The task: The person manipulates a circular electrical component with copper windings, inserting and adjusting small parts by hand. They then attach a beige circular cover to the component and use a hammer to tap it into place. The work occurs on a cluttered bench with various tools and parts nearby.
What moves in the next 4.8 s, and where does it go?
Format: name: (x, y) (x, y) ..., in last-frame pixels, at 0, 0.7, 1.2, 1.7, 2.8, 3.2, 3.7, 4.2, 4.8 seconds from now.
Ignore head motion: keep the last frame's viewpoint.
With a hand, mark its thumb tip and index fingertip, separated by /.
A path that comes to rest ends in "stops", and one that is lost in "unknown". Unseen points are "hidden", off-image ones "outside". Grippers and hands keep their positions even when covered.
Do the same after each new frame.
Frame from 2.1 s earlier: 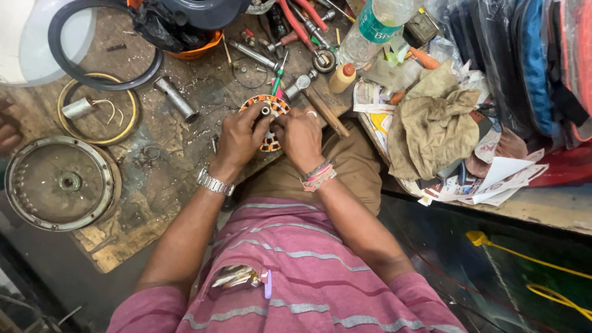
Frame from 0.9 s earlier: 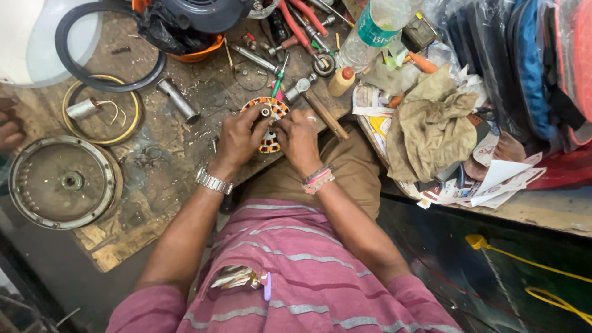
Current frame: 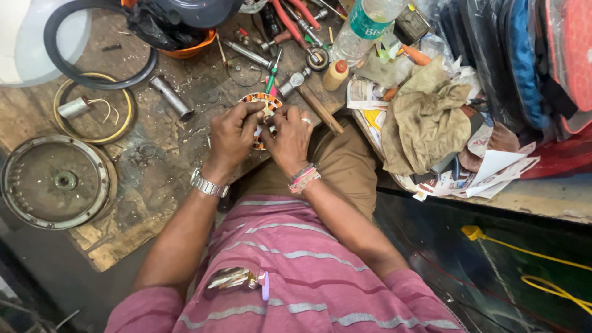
copper-wound stator with shaft: (261, 121) (259, 117) (260, 124) (257, 120) (257, 115) (268, 110) (265, 115) (255, 120) (254, 123)
right hand: (264, 128)/(272, 121) (270, 130)/(271, 118) (270, 130)/(268, 121) (268, 124)/(266, 117) (274, 110)/(269, 97) (359, 124)/(390, 92) outside (268, 125)/(266, 114) (290, 114)/(302, 89)

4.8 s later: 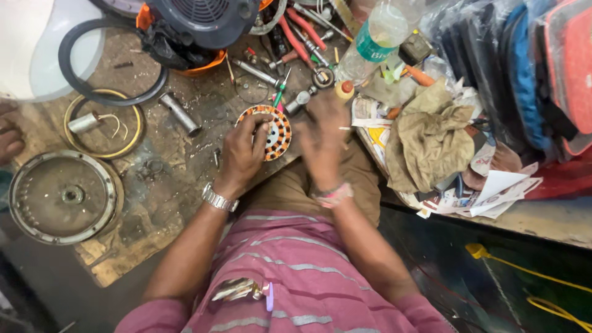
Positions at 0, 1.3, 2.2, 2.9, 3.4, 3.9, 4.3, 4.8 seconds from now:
copper-wound stator with shaft: (265, 133) (261, 134) (285, 165) (297, 176) (296, 181) (337, 177) (362, 176) (306, 153)
beige circular motor cover: (63, 197) (63, 197) (63, 197) (63, 197) (76, 195) (214, 139) (239, 108) (252, 107)
left hand: (264, 125)/(265, 118) (259, 126)/(251, 115) (244, 121)/(259, 125) (90, 190)/(64, 185) (45, 223)/(22, 233) (190, 160)/(184, 156) (213, 120)/(205, 108) (227, 119)/(213, 116)
right hand: (300, 125)/(312, 101) (301, 175)/(302, 159) (312, 148)/(283, 149) (333, 162)/(293, 151) (330, 167)/(290, 157) (374, 176)/(340, 151) (380, 181)/(374, 146) (283, 181)/(330, 112)

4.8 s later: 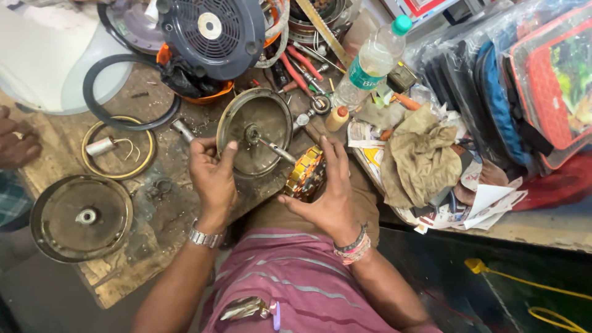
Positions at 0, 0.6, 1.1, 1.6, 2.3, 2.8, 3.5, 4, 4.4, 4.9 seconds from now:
beige circular motor cover: (254, 133) (280, 133) (300, 144) (308, 157) (280, 174) (256, 153) (270, 158) (264, 153) stops
steel tube: (184, 131) (184, 131) (184, 131) (184, 131) (184, 131) (184, 131) (184, 131) (184, 131) (191, 138) (229, 150)
left hand: (232, 143)/(220, 140) (268, 160)/(258, 153) (286, 167)/(280, 159) (238, 178)/(234, 167) (252, 180)/(253, 170) (231, 164)/(232, 154) (247, 164)/(249, 157) (191, 148)/(177, 129) (185, 138)/(194, 130) (250, 150)/(238, 140)
right hand: (283, 200)/(326, 136) (308, 172)/(334, 145) (325, 163)/(321, 147) (358, 158)/(308, 139) (325, 188)/(314, 180) (319, 139)/(311, 123) (301, 155)/(302, 140) (304, 164)/(307, 150) (321, 169)/(323, 157) (318, 155)/(324, 132)

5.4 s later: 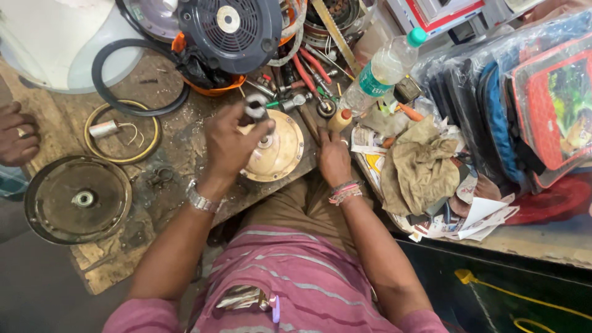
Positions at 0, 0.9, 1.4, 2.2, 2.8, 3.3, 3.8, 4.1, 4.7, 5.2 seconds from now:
steel tube: (255, 112) (272, 137) (279, 137) (282, 142) (270, 135) (274, 144) (276, 144) (272, 144) (274, 145) (263, 142)
wooden-handled hammer: (310, 123) (312, 121) (386, 110) (315, 151) (299, 142) (306, 148) (454, 127) (311, 152) (372, 120) (361, 117)
left hand: (270, 123)/(259, 108) (278, 145)/(273, 129) (282, 147)/(277, 128) (282, 148)/(277, 126) (276, 145)/(274, 125) (281, 148)/(275, 131) (281, 152)/(276, 135) (280, 152)/(276, 133) (280, 153)/(275, 139) (273, 152)/(267, 135)
right hand: (322, 149)/(321, 127) (308, 130)/(313, 119) (366, 157)/(398, 124) (324, 177)/(319, 137) (321, 182)/(314, 138) (315, 172)/(317, 138) (398, 168)/(425, 132) (325, 181)/(327, 144) (372, 169)/(391, 133) (363, 161)/(379, 118)

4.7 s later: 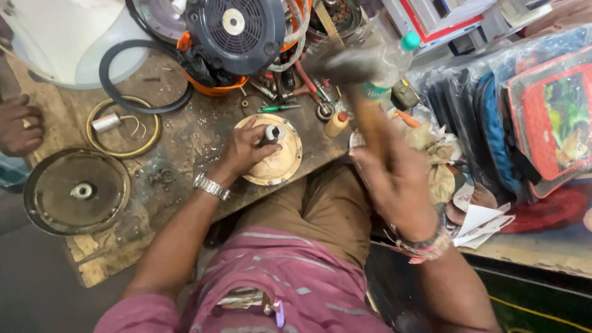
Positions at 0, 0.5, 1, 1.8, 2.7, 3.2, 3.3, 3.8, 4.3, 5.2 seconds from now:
steel tube: (271, 136) (261, 133) (266, 138) (269, 142) (160, 133) (176, 131) (183, 130) (189, 138) stops
wooden-handled hammer: (363, 102) (353, 100) (339, 103) (311, 141) (366, 156) (321, 137) (319, 133) stops
dark round motor housing: (78, 191) (78, 191) (78, 191) (78, 191) (78, 191) (78, 191) (78, 191) (64, 190) (86, 181) (220, 172)
brass-coloured ring: (124, 127) (124, 127) (124, 127) (124, 127) (124, 127) (124, 127) (124, 127) (124, 127) (124, 127) (108, 139)
left hand: (277, 148)/(274, 134) (271, 147)/(265, 130) (274, 151)/(269, 136) (278, 148)/(275, 134) (172, 132)/(159, 126) (183, 142)/(166, 135) (189, 138)/(170, 130) (42, 197)/outside (47, 189)/(28, 192) (130, 173)/(112, 163)
right hand: (365, 158)/(383, 123) (355, 151)/(372, 109) (350, 161)/(364, 114) (322, 171)/(325, 136) (341, 168)/(335, 152) (322, 160)/(332, 146) (325, 156)/(332, 140) (313, 190)/(314, 175) (303, 198)/(300, 186) (298, 209)/(292, 196)

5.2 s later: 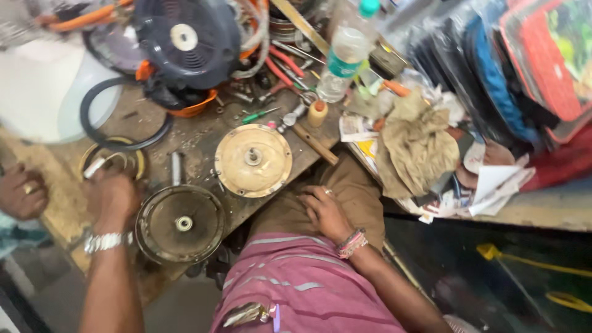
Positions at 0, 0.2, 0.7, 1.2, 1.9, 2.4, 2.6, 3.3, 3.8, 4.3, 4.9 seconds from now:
beige circular motor cover: (253, 160) (253, 160) (253, 160) (267, 150) (253, 146) (253, 125) stops
brass-coloured ring: (113, 162) (91, 153) (243, 104) (257, 120) (130, 150) (258, 170) (291, 163) (307, 144) (300, 144) (296, 145) (288, 138)
small green tool: hidden hidden hidden hidden hidden hidden hidden hidden hidden (342, 170) (302, 204)
left hand: (144, 187)/(127, 179) (86, 169)/(80, 175) (201, 91)/(208, 88) (229, 116)/(233, 111) (106, 155)/(98, 154) (230, 177)/(228, 166) (280, 164)/(280, 156) (302, 150)/(295, 142) (299, 148)/(293, 140) (301, 144)/(298, 129) (299, 137)/(296, 118)
right hand: (309, 210)/(301, 198) (308, 212)/(301, 200) (325, 180)/(324, 169) (283, 163)/(290, 140) (253, 142)/(252, 131) (308, 124)/(312, 108) (372, 108)/(371, 100) (348, 106)/(345, 93) (356, 105)/(364, 103) (361, 160)/(356, 155) (301, 192)/(302, 186)

